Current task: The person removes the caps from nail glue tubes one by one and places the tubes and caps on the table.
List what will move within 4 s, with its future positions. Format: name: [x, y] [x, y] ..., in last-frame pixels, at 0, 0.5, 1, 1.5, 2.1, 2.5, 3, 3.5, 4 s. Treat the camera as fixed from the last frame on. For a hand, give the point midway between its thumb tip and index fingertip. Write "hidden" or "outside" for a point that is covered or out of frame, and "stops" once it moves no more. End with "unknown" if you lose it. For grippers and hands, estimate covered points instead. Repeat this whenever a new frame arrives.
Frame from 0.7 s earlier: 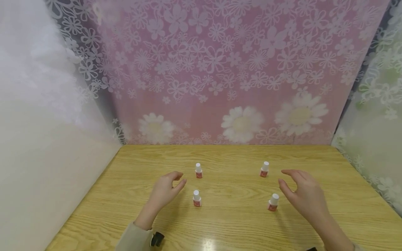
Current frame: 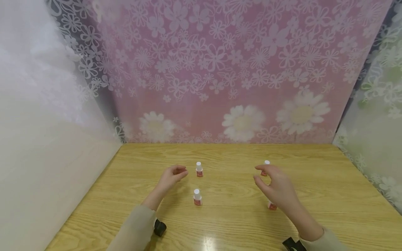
left hand: [191, 169] [193, 168] [196, 166] [201, 167] [204, 169] [205, 170] stops
right hand: [258, 172] [232, 167] [215, 164] [207, 163] [204, 163] [201, 165] stops

